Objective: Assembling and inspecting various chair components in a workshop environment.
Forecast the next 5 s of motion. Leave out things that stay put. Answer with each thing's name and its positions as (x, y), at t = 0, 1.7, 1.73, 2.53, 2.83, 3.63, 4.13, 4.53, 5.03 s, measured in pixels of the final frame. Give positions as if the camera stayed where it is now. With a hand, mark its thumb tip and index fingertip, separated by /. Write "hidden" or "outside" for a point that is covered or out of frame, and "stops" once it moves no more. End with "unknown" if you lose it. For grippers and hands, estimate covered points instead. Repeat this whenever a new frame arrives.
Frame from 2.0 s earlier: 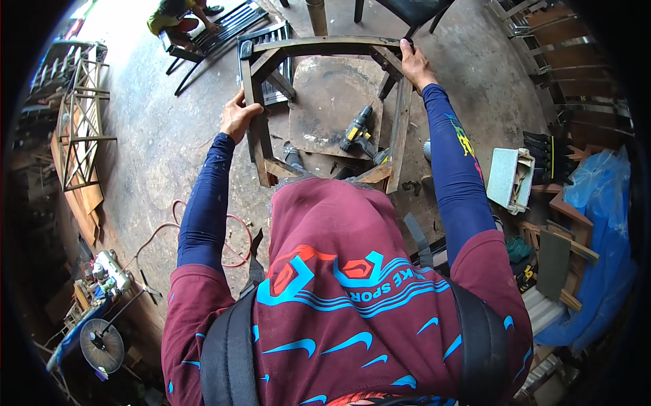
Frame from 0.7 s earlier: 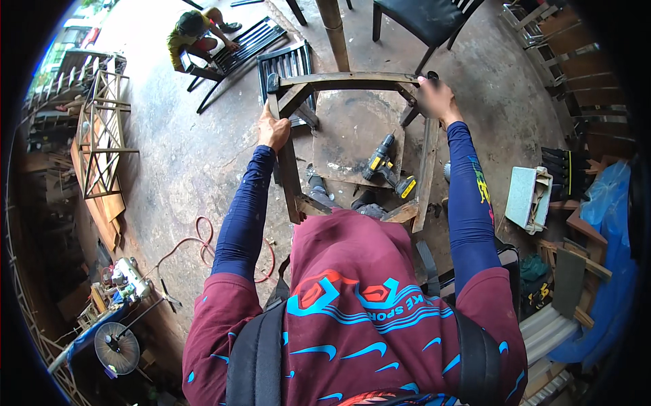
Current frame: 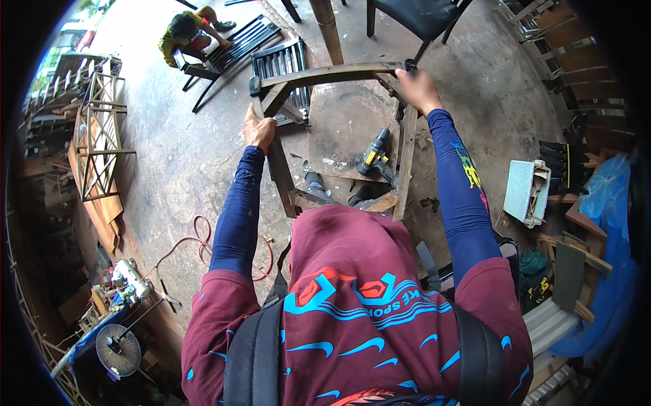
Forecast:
wooden chair frame with curved front rail: (305, 79) (315, 85) (316, 84) (325, 85) (324, 87) (320, 81) (325, 81) (322, 78) (316, 75)
wooden chair side rail with leg: (407, 150) (435, 158) (435, 159) (444, 162) (432, 171) (436, 164) (445, 166) (438, 166) (435, 160)
left hand: (270, 118)/(258, 103) (271, 129)/(262, 110) (272, 129)/(262, 111) (281, 128)/(272, 110) (279, 125)/(269, 107) (279, 122)/(273, 103) (280, 121)/(276, 105) (278, 118)/(274, 96) (277, 113)/(275, 94)
right hand: (399, 69)/(407, 70) (418, 75)/(423, 78) (419, 75)/(424, 77) (425, 77)/(435, 74) (420, 85)/(431, 83) (418, 82)/(424, 79) (422, 85)/(427, 76) (420, 84)/(424, 78) (420, 78)/(427, 68)

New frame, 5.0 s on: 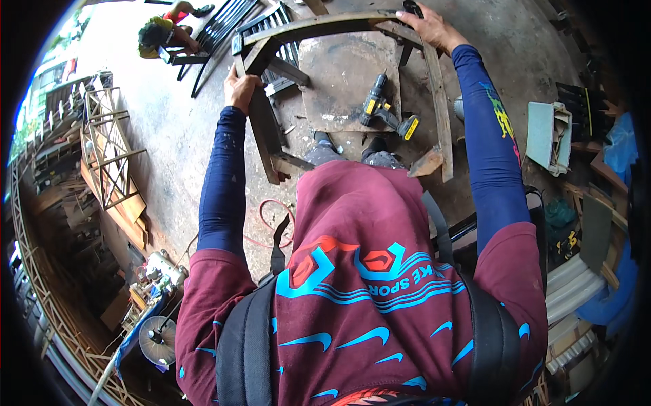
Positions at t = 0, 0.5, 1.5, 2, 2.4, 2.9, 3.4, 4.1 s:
wooden chair frame with curved front rail: (290, 31) (291, 30) (299, 30) (299, 30) (299, 31) (297, 32) (300, 28) (264, 54)
wooden chair side rail with leg: (439, 101) (441, 96) (442, 95) (449, 97) (442, 103) (440, 105) (440, 105) (388, 192)
left hand: (260, 78)/(255, 60) (261, 80)/(254, 61) (264, 80)/(244, 58) (261, 79)/(248, 56) (264, 78)/(250, 57) (265, 78)/(252, 56) (262, 75)/(251, 53) (223, 88)/(222, 59)
right hand: (405, 13)/(413, 3) (398, 7)/(405, 3) (398, 6)/(409, 9) outside/(416, 5) (401, 11)/(416, 11) (404, 14)/(420, 16) (404, 11)/(416, 14) (398, 88)/(413, 77)

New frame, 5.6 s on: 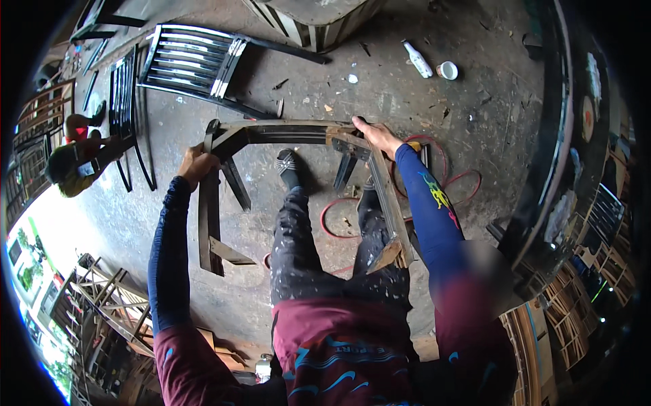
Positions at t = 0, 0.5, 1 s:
wooden chair frame with curved front rail: (254, 135) (221, 159) (237, 168)
wooden chair side rail with leg: (387, 198) (361, 112) (375, 70)
left hand: (213, 161)/(212, 154) (209, 177)/(210, 178) (225, 179)/(225, 174)
right hand: (353, 112)/(355, 124) (332, 104)/(349, 97) (314, 94)/(325, 80)

